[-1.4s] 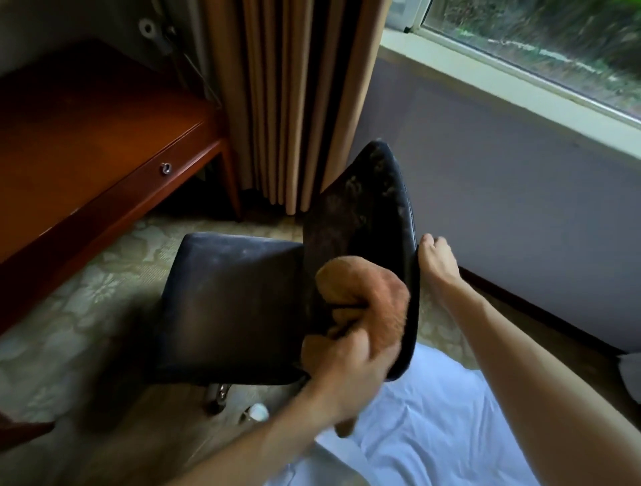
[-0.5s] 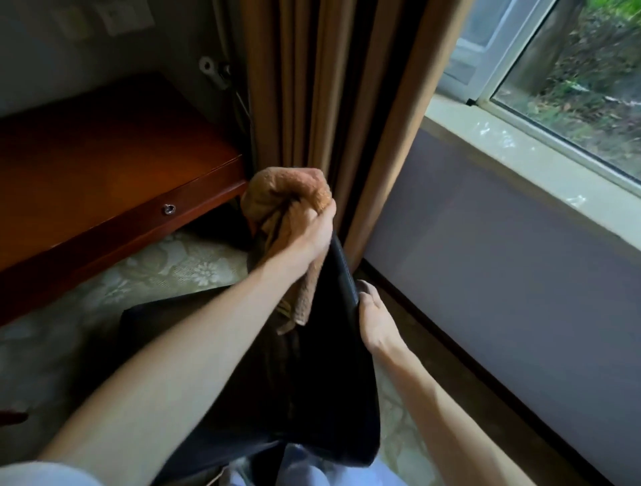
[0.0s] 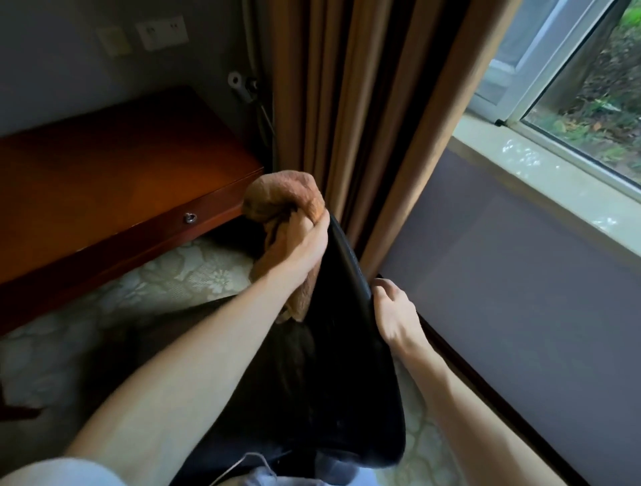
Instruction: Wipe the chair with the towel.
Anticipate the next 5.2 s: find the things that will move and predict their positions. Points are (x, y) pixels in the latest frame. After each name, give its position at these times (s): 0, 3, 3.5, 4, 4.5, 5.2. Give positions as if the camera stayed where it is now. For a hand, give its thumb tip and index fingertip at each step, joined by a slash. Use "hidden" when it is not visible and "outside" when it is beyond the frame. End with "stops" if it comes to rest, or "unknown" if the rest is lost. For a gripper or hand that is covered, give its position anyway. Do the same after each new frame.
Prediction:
brown towel: (285, 215) (340, 233) (512, 423) (520, 422) (518, 362) (418, 172)
black swivel office chair: (306, 366) (360, 335) (407, 379) (467, 287) (467, 287) (390, 359)
left hand: (325, 208)/(305, 209) (351, 266)/(339, 256) (524, 474)/(511, 435) (560, 465)/(494, 418) (469, 370)/(467, 342) (350, 355)/(337, 355)
right hand: (380, 286)/(368, 282) (353, 271)/(340, 258) (412, 360)/(372, 295) (466, 316)/(445, 395) (510, 271)/(472, 367) (423, 182)/(384, 199)

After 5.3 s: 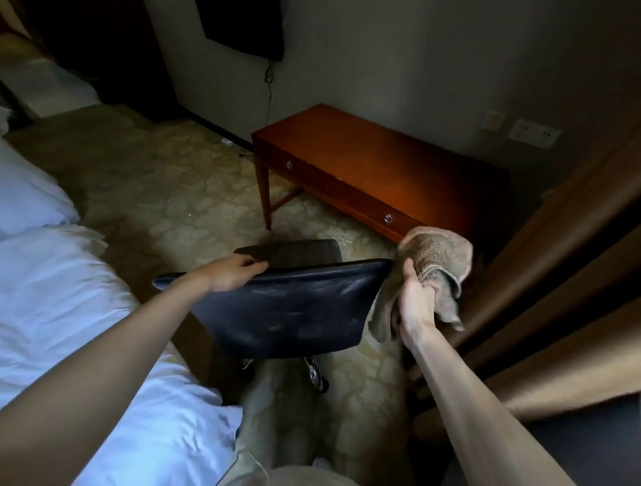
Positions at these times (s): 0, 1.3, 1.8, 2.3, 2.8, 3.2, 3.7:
brown towel: (431, 271) (412, 316) (385, 306) (360, 297) (352, 301) (256, 310) (162, 322)
black swivel office chair: (285, 304) (251, 301) (238, 288) (227, 291) (223, 307) (189, 312) (145, 316)
left hand: (267, 262)/(263, 268) (184, 255)/(195, 254) (169, 247)/(183, 249) (162, 244)/(178, 249) (166, 249)/(186, 251) (170, 251)/(188, 260) (123, 247)/(172, 256)
right hand: (411, 255)/(413, 280) (378, 269)/(374, 281) unknown

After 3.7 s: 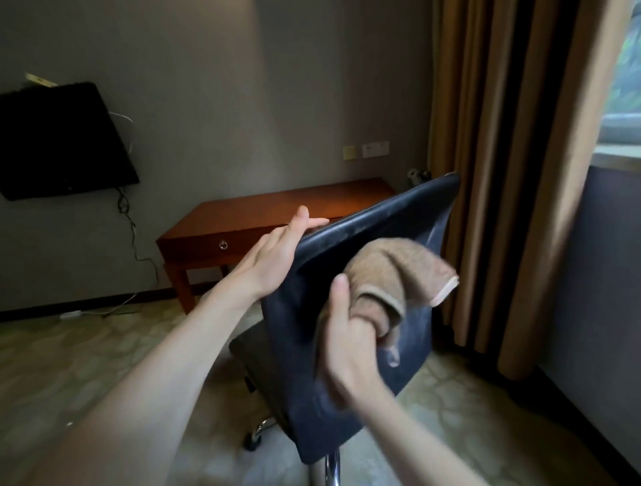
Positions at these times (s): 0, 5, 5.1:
brown towel: (391, 286) (336, 323) (339, 336)
black swivel office chair: (325, 346) (307, 316) (309, 320)
left hand: (301, 199)/(332, 216) (186, 252)/(210, 276) (182, 252)/(186, 276)
right hand: (343, 276)/(364, 274) (340, 340)/(326, 315) (343, 354)/(328, 325)

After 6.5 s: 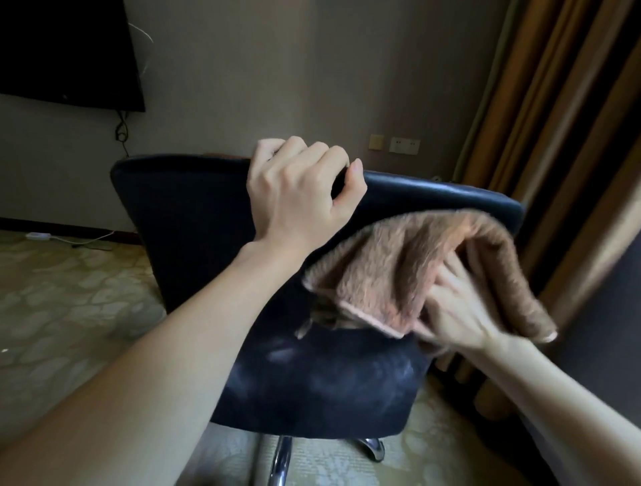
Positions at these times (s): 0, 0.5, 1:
brown towel: (421, 271) (389, 341) (429, 297)
left hand: (345, 148)/(327, 177) (345, 155)/(326, 178) (327, 143)/(312, 174)
right hand: (391, 293)/(394, 282) (386, 363)/(392, 350) (399, 321)/(426, 297)

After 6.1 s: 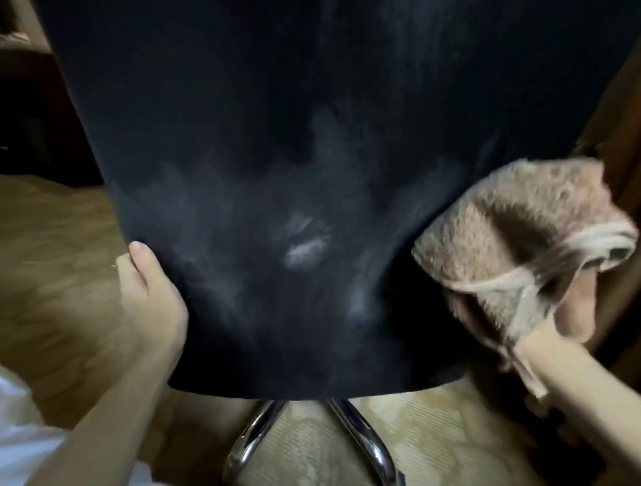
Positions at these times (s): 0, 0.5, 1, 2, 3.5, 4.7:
brown towel: hidden hidden (416, 353) (477, 236) (482, 235) (460, 245)
black swivel office chair: hidden hidden (320, 218) (380, 205) (421, 252) (382, 235)

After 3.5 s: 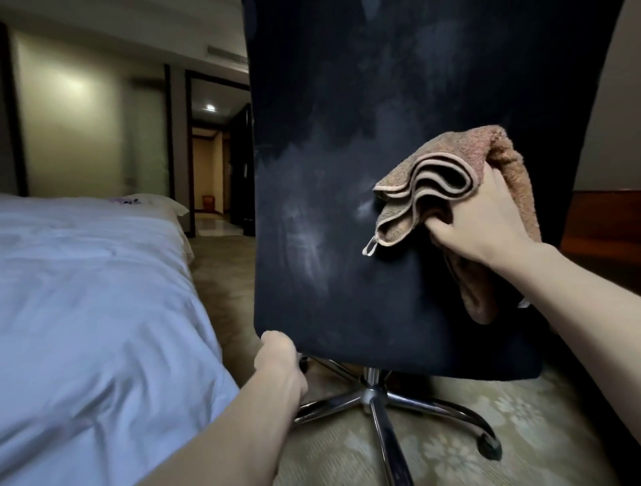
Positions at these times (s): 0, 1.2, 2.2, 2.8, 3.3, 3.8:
brown towel: (456, 195) (434, 203) (361, 175) (348, 299) (346, 276) (361, 331)
black swivel office chair: (396, 205) (375, 199) (353, 208) (366, 213) (374, 210) (378, 209)
left hand: (275, 341)/(285, 338) (285, 310)/(325, 329) (263, 336)/(306, 345) (249, 332)/(309, 345) (249, 323)/(300, 351) (244, 333)/(318, 351)
right hand: (428, 212)/(442, 168) (403, 228)/(417, 188) (322, 212)/(337, 161) (333, 329)/(329, 297) (330, 316)/(339, 257) (351, 361)/(349, 342)

